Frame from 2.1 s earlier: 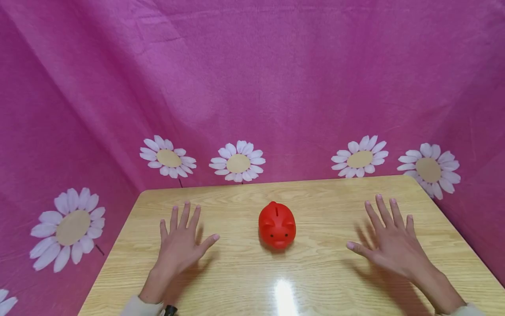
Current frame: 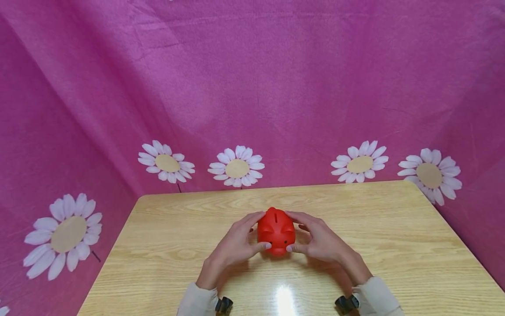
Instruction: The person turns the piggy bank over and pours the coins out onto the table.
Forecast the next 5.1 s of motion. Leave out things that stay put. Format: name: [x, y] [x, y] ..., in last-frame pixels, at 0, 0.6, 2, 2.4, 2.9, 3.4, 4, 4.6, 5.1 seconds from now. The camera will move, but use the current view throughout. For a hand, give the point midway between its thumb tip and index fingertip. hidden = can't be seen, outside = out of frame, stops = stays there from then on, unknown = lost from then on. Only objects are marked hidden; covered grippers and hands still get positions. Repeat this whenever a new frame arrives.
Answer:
red piggy bank: [276, 231] [275, 224] [276, 211] [276, 208] stops
left hand: [271, 225] [271, 216] [269, 202] [267, 201] [267, 203] [267, 200] stops
right hand: [285, 228] [286, 219] [290, 204] [290, 203] [290, 202] [291, 200] [289, 201] [287, 205] [290, 202]

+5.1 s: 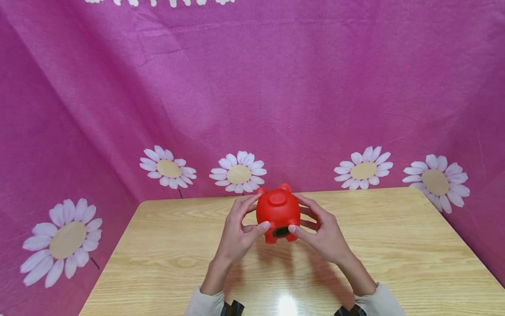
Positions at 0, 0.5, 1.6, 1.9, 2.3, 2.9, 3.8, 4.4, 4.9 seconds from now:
red piggy bank: [278, 212] [277, 217] [277, 226] [276, 226] [272, 220] [271, 217] [273, 219] [272, 225] [271, 221]
round black plug: [281, 232] [283, 233] [287, 239] [287, 239] [284, 228] [283, 222] [287, 224] [287, 229] [285, 223]
left hand: [270, 205] [271, 210] [277, 217] [277, 218] [271, 210] [269, 206] [271, 211] [274, 217] [272, 213]
right hand: [292, 208] [292, 208] [290, 212] [290, 211] [288, 213] [283, 219] [285, 221] [284, 225] [284, 221]

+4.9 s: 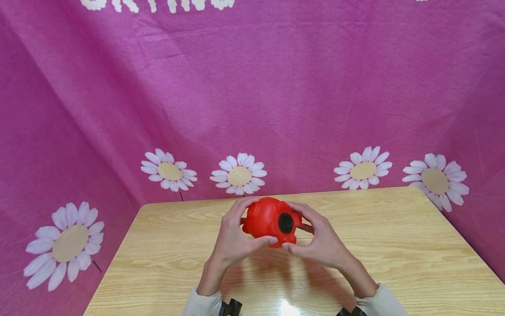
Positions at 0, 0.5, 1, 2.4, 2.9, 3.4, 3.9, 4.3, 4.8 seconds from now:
left hand: [272, 214] [270, 213] [273, 217] [275, 219] [277, 220] [276, 219] [276, 220] [277, 223] [278, 225]

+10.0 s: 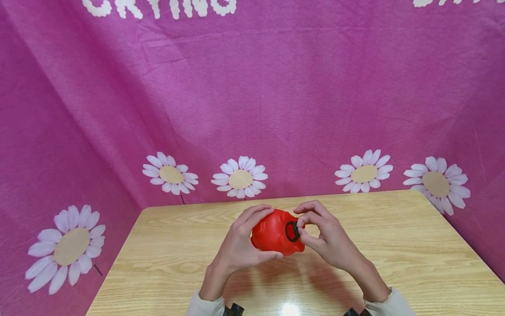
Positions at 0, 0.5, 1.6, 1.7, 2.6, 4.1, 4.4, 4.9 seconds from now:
round black plug: [297, 229] [302, 225] [332, 235] [336, 236] [335, 252] stops
right hand: [302, 228] [307, 225] [333, 232] [336, 233] [348, 238] [325, 232] [316, 227] [302, 219]

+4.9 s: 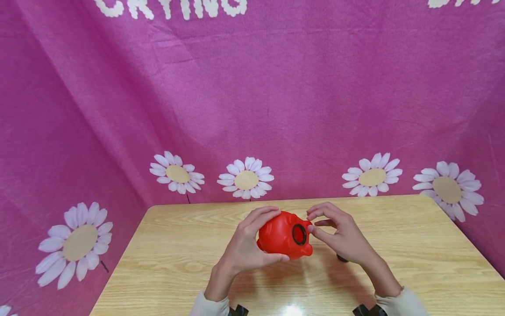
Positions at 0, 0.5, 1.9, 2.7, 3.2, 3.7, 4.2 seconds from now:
red piggy bank: [284, 235] [284, 235] [287, 223] [285, 212] [281, 213] [277, 217] [276, 218]
left hand: [287, 231] [287, 231] [278, 215] [273, 208] [274, 207] [273, 209] [271, 210]
right hand: [308, 222] [303, 220] [300, 212] [301, 209] [298, 212] [295, 217] [295, 215]

